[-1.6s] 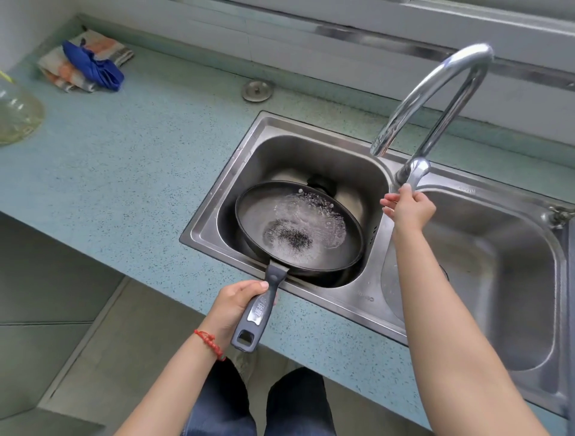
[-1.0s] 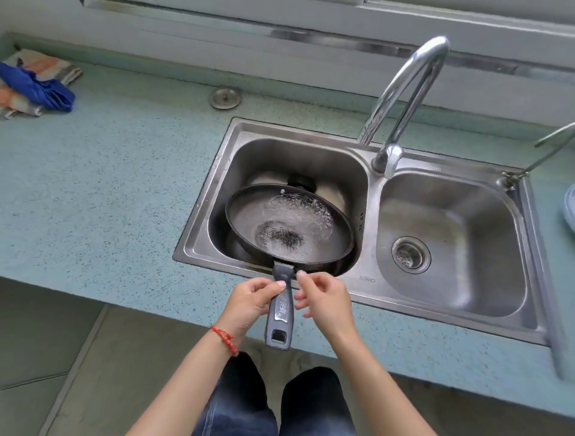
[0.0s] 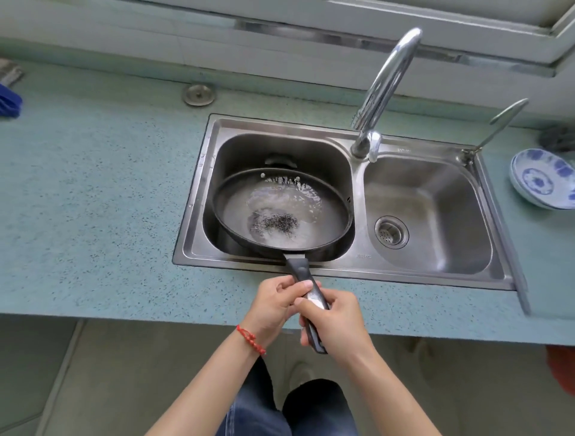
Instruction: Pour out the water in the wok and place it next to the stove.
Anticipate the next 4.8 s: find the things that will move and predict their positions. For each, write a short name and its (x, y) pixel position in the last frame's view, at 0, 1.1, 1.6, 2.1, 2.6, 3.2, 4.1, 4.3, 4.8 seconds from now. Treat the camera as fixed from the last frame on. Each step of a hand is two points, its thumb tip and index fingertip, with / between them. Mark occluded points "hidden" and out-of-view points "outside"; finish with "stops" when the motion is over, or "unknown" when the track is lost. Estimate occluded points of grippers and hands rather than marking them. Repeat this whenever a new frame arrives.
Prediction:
black wok with long handle: (282, 213) (278, 184) (279, 168) (292, 137) (311, 172) (306, 175) (305, 179) (303, 177) (292, 167)
left hand: (312, 283)/(315, 285) (331, 283)/(333, 287) (333, 271)/(334, 275) (334, 265)/(332, 272) (334, 271)/(332, 281) (333, 276)/(332, 286) (333, 279)/(331, 289) (333, 277)/(332, 287) (335, 273)/(338, 283)
right hand: (299, 301)/(303, 315) (333, 329)/(326, 328) (335, 327)/(319, 315) (325, 322)/(330, 333) (325, 330)/(328, 349) (325, 336)/(317, 344) (325, 340)/(322, 351) (327, 341)/(329, 355) (335, 334)/(347, 340)

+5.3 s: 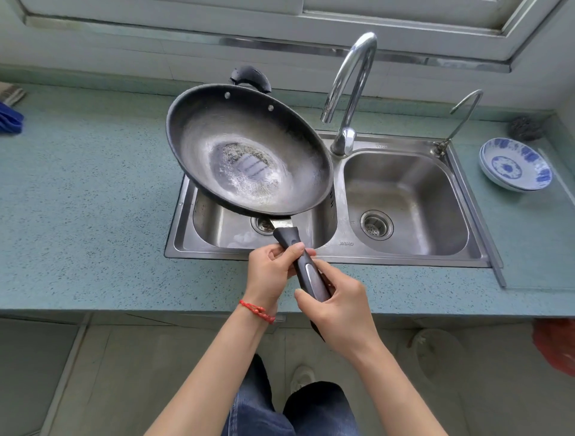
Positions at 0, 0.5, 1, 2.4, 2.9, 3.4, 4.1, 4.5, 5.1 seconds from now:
black wok with long handle: (250, 153) (227, 146) (216, 140) outside hidden hidden hidden hidden hidden
left hand: (302, 245)/(309, 251) (280, 230)/(293, 231) (260, 226)/(269, 235) outside outside outside outside outside outside
right hand: (296, 291)/(294, 266) (281, 256)/(278, 269) (253, 257)/(254, 271) outside outside outside unknown

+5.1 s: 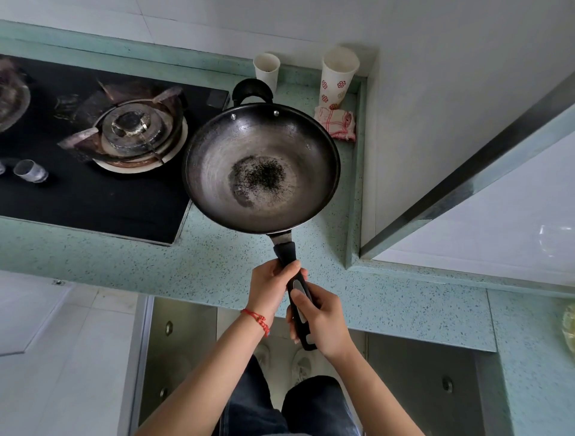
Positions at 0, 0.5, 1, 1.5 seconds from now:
left hand: (298, 262)/(305, 272) (327, 247)/(323, 265) (333, 242)/(334, 260) (332, 253)/(331, 263)
right hand: (295, 291)/(294, 306) (326, 274)/(323, 287) (341, 266)/(337, 275) (345, 267)/(345, 273)

